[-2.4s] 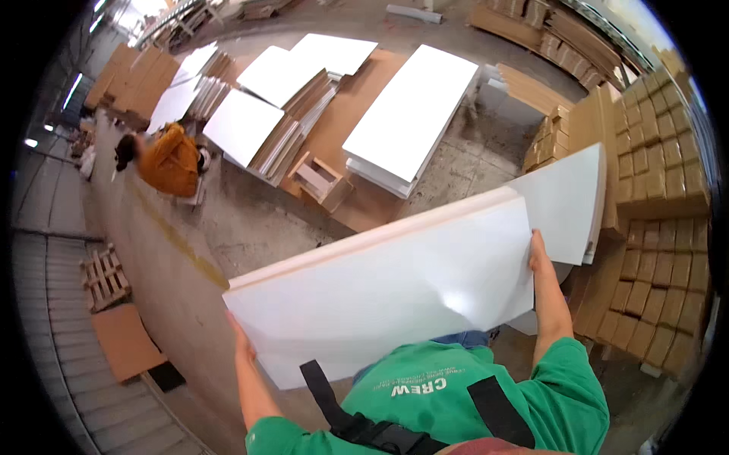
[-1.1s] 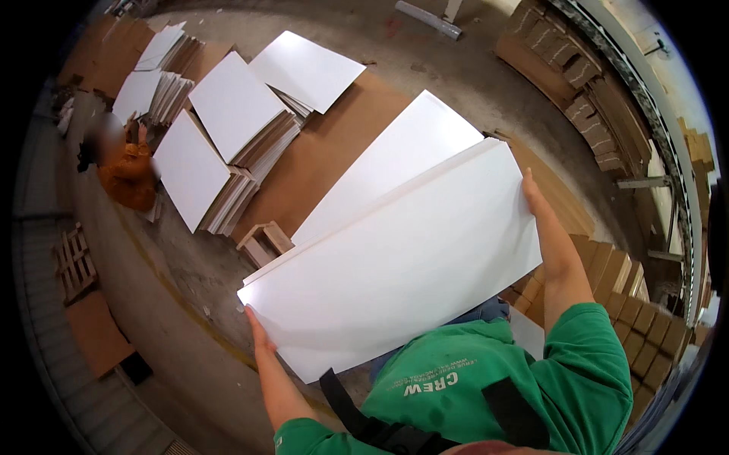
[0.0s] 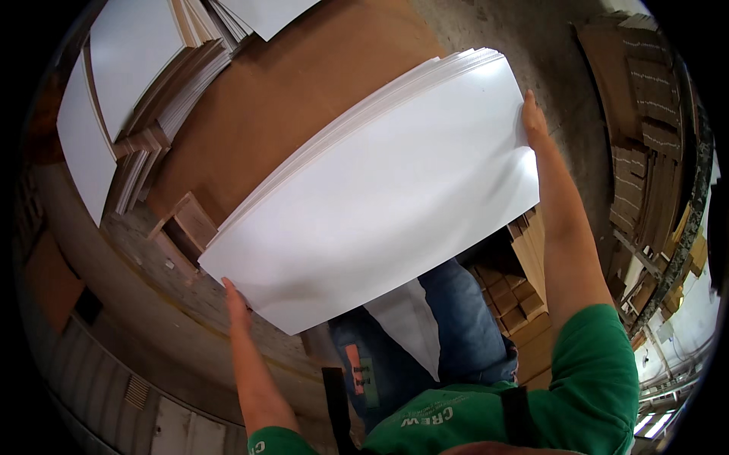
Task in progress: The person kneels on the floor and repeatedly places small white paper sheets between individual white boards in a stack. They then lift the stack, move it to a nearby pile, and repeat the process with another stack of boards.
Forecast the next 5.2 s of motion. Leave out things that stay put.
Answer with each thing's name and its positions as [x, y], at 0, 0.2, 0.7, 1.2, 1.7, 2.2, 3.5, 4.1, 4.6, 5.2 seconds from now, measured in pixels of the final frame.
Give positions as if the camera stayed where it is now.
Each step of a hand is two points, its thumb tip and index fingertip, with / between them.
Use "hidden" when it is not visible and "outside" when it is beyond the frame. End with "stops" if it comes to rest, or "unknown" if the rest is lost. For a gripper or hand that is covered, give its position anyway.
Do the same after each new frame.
bundle of long white boards: [376, 193] [382, 192] [410, 196] [401, 193] [363, 205] stops
left hand: [224, 279]/[238, 280] [222, 274]/[225, 279] [314, 152]/[296, 146] [311, 155]/[293, 145] [327, 370]/[324, 359] [274, 416]/[271, 406] [196, 384]/[192, 375] [253, 423]/[249, 418] [251, 432]/[245, 433] [256, 427]/[251, 429]
right hand: [529, 88]/[526, 104] [539, 100]/[536, 113] [451, 238]/[433, 237] [440, 240]/[423, 244] [478, 328]/[497, 316] [500, 362]/[523, 349] [320, 400]/[321, 394] [297, 418]/[296, 414] [291, 428]/[290, 425] [296, 436]/[296, 436]

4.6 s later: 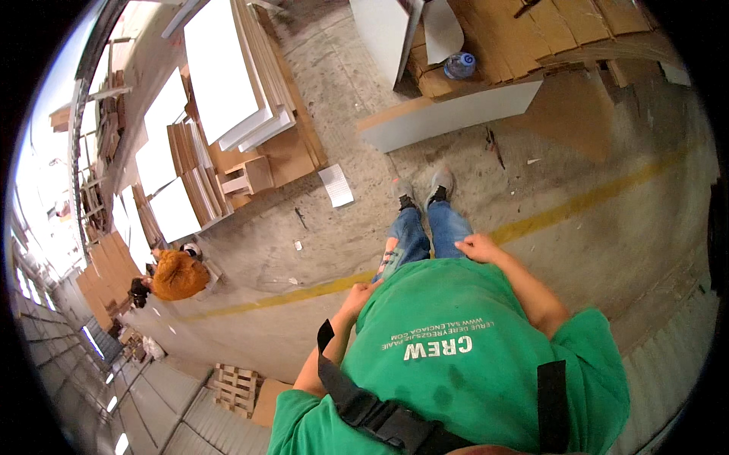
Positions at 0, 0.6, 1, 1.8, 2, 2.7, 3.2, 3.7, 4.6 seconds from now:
bundle of long white boards: [447, 116] [447, 116] [447, 116] [447, 116] [439, 118] [426, 114] [427, 114] [428, 115] [421, 114]
left hand: [380, 285]/[379, 298] [389, 275]/[392, 289] [428, 258]/[428, 273] [360, 132]/[359, 132] stops
right hand: [457, 245]/[467, 250] [476, 252]/[490, 260] [519, 220]/[531, 226] [523, 97]/[524, 90] [521, 88]/[521, 84] [499, 85]/[504, 79] [501, 85]/[506, 79] [506, 84]/[511, 78] unknown

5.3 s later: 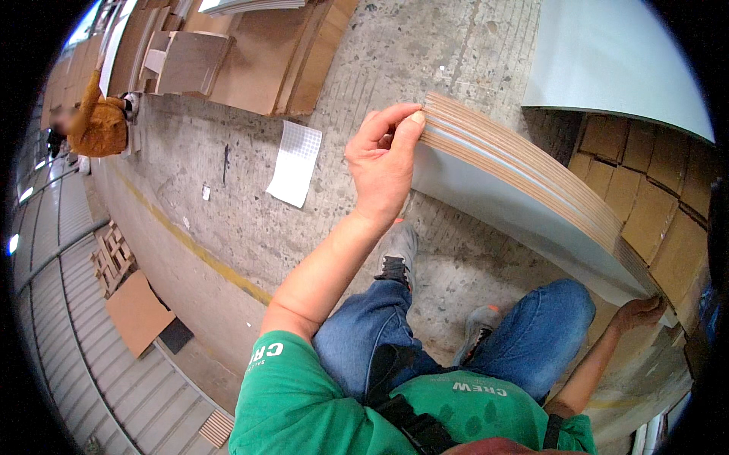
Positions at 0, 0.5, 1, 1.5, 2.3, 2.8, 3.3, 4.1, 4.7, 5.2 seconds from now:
bundle of long white boards: [538, 199] [537, 199] [539, 200] [539, 200] [558, 209] [561, 200] [582, 228] [576, 231] [576, 244] [542, 234]
left hand: [416, 119]/[415, 107] [421, 115]/[417, 111] [432, 109]/[421, 110] [432, 107]/[422, 101] [418, 106]/[417, 93] [503, 275]/[504, 247] [493, 303]/[497, 272] [389, 153]/[390, 152] [375, 103]/[393, 101] [381, 135]/[401, 131]

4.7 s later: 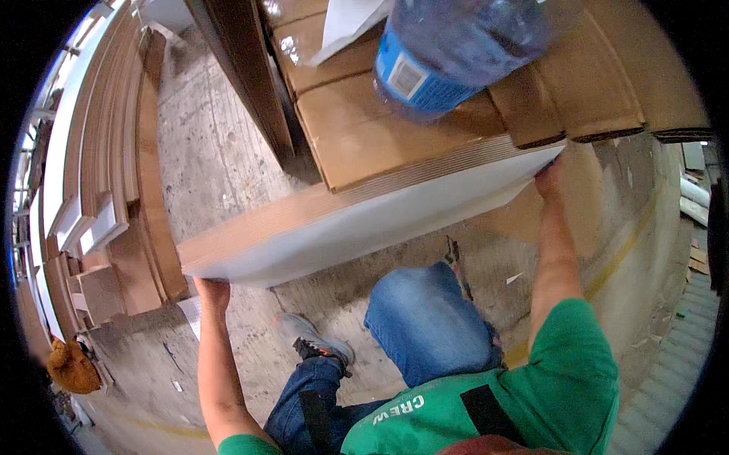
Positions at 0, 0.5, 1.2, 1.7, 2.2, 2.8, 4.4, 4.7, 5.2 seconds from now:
bundle of long white boards: [382, 216] [353, 239] [277, 282] [177, 404] hidden hidden hidden hidden hidden
left hand: [195, 261]/[208, 248] [215, 275]/[226, 263] [162, 288]/[172, 280] [104, 408]/[107, 398] unknown
right hand: [556, 154]/[546, 147] [558, 177]/[548, 170] [549, 272]/[538, 266] [533, 274]/[515, 270] unknown

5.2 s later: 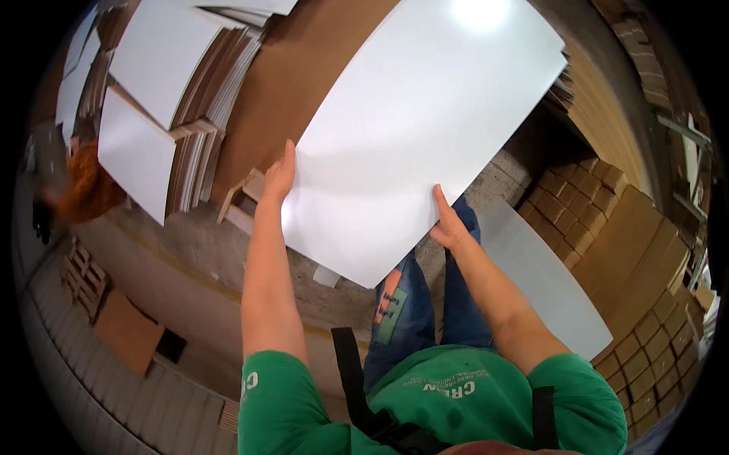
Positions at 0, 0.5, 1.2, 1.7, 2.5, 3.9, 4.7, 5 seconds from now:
bundle of long white boards: [410, 131] [446, 125] [645, 333] stops
bundle of long white boards: [547, 279] [547, 279] [547, 279] [527, 315] [519, 310] stops
left hand: [290, 143]/[290, 155] [314, 134]/[301, 139] [564, 348]/[559, 337] [582, 349]/[593, 314] [603, 327]/[603, 306] [607, 327]/[603, 315] stops
right hand: [437, 187]/[422, 191] [463, 216]/[465, 211] [539, 399]/[542, 398] [514, 395]/[522, 393] [514, 392]/[514, 391] [517, 392]/[525, 390] [519, 389]/[529, 388] [522, 390]/[531, 390]

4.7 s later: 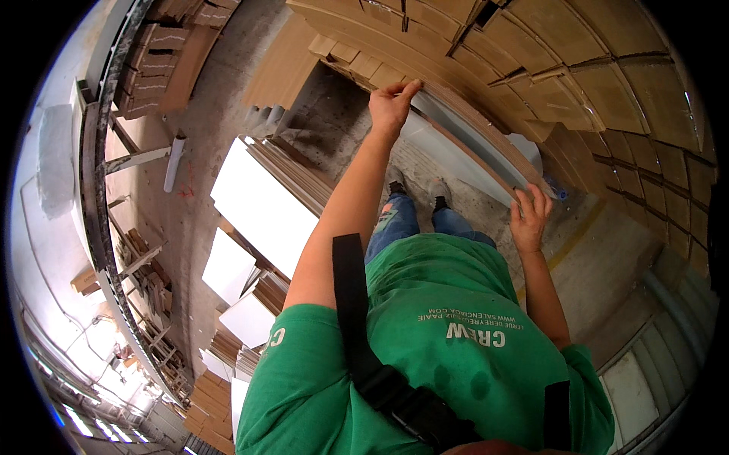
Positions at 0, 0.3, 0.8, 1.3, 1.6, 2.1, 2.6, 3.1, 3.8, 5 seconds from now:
bundle of long white boards: [461, 156] [459, 155] [460, 157] [452, 161] [436, 157] [408, 158] [438, 144] [444, 156] outside [266, 300]
left hand: [417, 84]/[411, 89] [412, 85]/[407, 87] [415, 83]/[408, 86] [399, 101]/[406, 104] [383, 109]/[403, 106] [439, 194]/[453, 207] [456, 179]/[474, 169] [447, 183]/[463, 173] [201, 266]/[193, 210] [315, 401]/[314, 393]
right hand: [515, 204]/[518, 190] [517, 201]/[520, 189] [517, 203]/[519, 191] [502, 199]/[509, 179] [476, 192]/[488, 181] [451, 169]/[465, 166] [440, 182]/[442, 169] [471, 209]/[472, 195] [627, 292]/[638, 249] [231, 148]/[257, 145]

